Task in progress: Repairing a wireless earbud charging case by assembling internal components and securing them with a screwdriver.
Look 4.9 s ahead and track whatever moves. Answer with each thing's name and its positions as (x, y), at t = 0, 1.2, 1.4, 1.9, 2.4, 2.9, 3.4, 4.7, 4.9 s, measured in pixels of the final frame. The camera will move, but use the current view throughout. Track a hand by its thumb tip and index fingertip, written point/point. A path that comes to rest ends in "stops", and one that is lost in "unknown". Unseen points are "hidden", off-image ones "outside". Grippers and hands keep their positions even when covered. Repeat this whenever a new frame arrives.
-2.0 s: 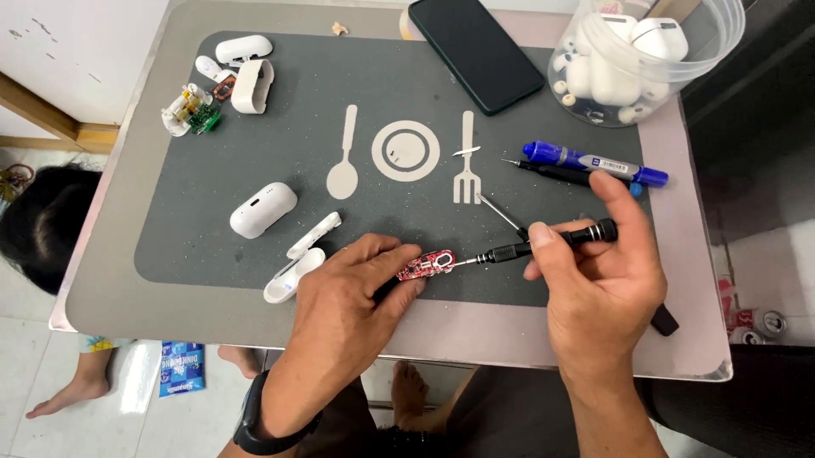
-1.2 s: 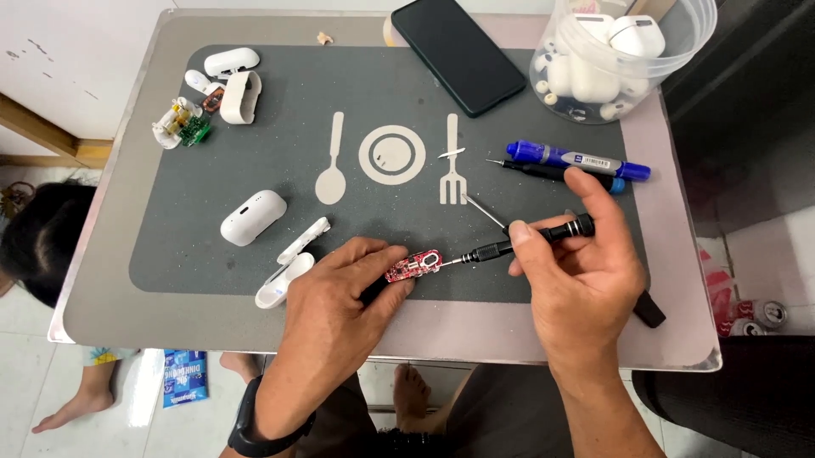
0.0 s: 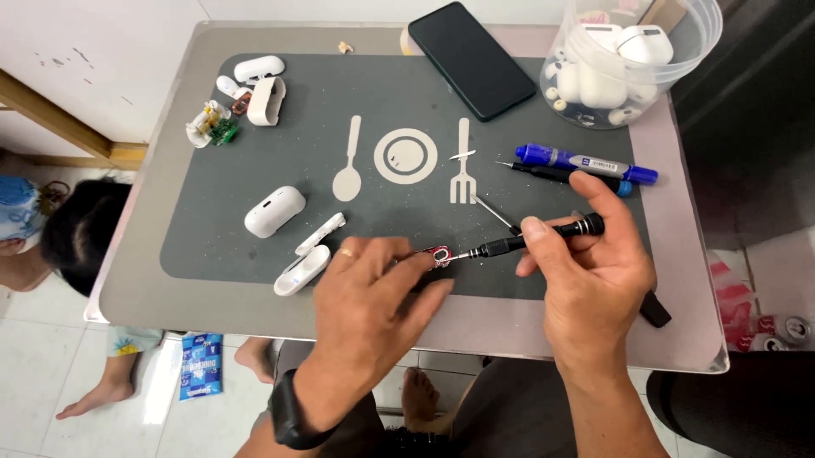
black precision screwdriver: (525, 240) (531, 247) (532, 247) (532, 245) (512, 234) (511, 220) (513, 210) (487, 235) (479, 239)
left hand: (447, 275)/(431, 254) (442, 267)/(444, 254) (443, 267)/(444, 254) (446, 270)/(438, 247) (436, 265)/(433, 241) (434, 264)/(434, 243) (435, 265)/(435, 243) (432, 266)/(434, 246) (429, 271)/(436, 252)
right hand: (529, 221)/(569, 177) (533, 230)/(577, 181) (533, 230)/(577, 180) (534, 234)/(582, 176) (497, 210)/(517, 175) (494, 195)/(523, 147) (489, 192)/(517, 136) (454, 237)/(467, 201) (455, 231)/(447, 203)

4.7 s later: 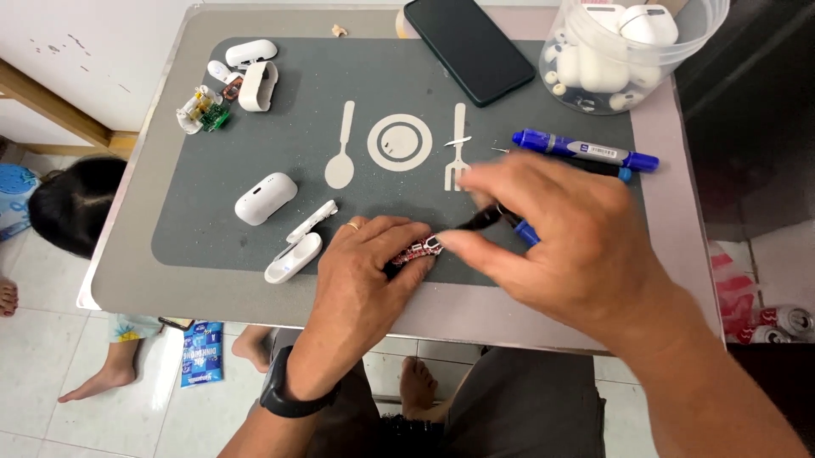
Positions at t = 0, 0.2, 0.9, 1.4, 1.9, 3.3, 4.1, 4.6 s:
black precision screwdriver: (484, 219) (475, 221) (474, 226) (475, 271) (474, 269) (470, 221) (510, 258) (484, 204)
red circuit board assembly: (416, 251) (415, 252) (411, 256) (415, 261) (415, 260) (420, 258) (418, 270) (392, 262)
left hand: (429, 252)/(431, 232) (425, 257)/(433, 238) (405, 271)/(413, 217) (402, 270)/(418, 226) (407, 272)/(423, 239) (410, 273)/(426, 236) (406, 277)/(431, 255) (367, 280)/(375, 256)
right hand: (450, 221)/(462, 183) (451, 215)/(441, 185) (451, 243)/(419, 180) (450, 267)/(437, 240) (442, 276)/(433, 236) (458, 241)/(413, 180) (494, 274)/(488, 282) (499, 231)/(485, 225)

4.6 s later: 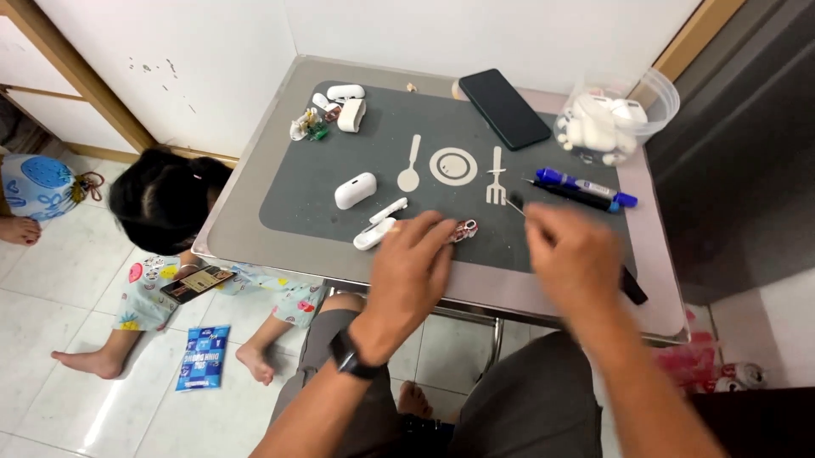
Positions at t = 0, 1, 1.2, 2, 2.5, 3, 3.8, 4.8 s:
red circuit board assembly: (461, 232) (471, 227) (477, 222) (471, 237) (477, 237) (470, 246) (480, 239) (486, 218)
white charging case shell: (355, 191) (356, 180) (376, 178) (468, 214) (469, 212) (471, 223) (474, 220) (481, 227)
left hand: (438, 245)/(451, 224) (356, 189)/(352, 161) (389, 196)/(371, 160) (457, 214)/(470, 190) (460, 235)/(469, 200) (469, 236)/(474, 203) (478, 251)/(468, 203) (482, 197)/(478, 235)
right hand: (535, 220)/(526, 214) (475, 237)/(474, 218) (481, 237)/(485, 214) (480, 252)/(495, 205) (484, 249)/(500, 201) (481, 251)/(496, 201) (491, 233)/(493, 204) (498, 226)/(493, 210)

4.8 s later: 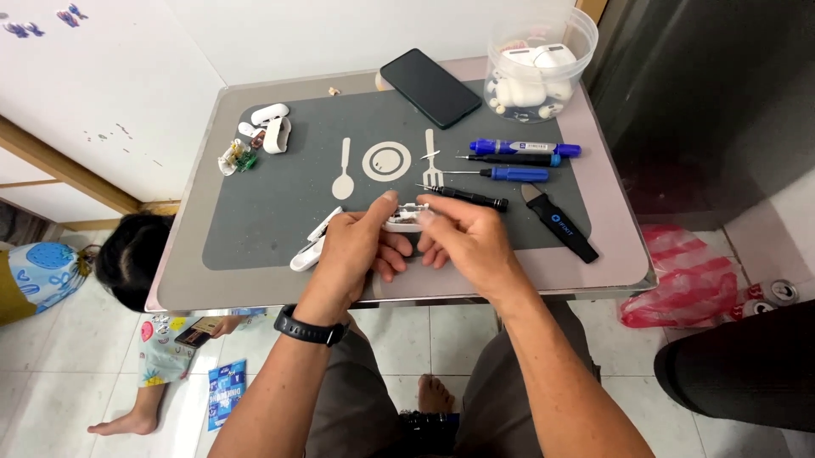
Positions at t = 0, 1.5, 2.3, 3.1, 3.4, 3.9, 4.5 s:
red circuit board assembly: (407, 212) (406, 244) (409, 235) hidden hidden hidden hidden
white oval case lid: (307, 256) (307, 256) (307, 256) (315, 259) (354, 255) (358, 250) (367, 242)
left hand: (395, 193)/(407, 231) (399, 243)/(403, 212) (389, 240)/(388, 211) (326, 272)/(307, 251) (361, 275)/(338, 244) (354, 272)/(338, 245) (309, 222)/(308, 212)
right hand: (418, 218)/(415, 201) (417, 242)/(411, 215) (411, 237)/(412, 207) (405, 239)/(409, 211) (371, 273)/(356, 245) (364, 256)/(361, 218) (372, 238)/(368, 209)

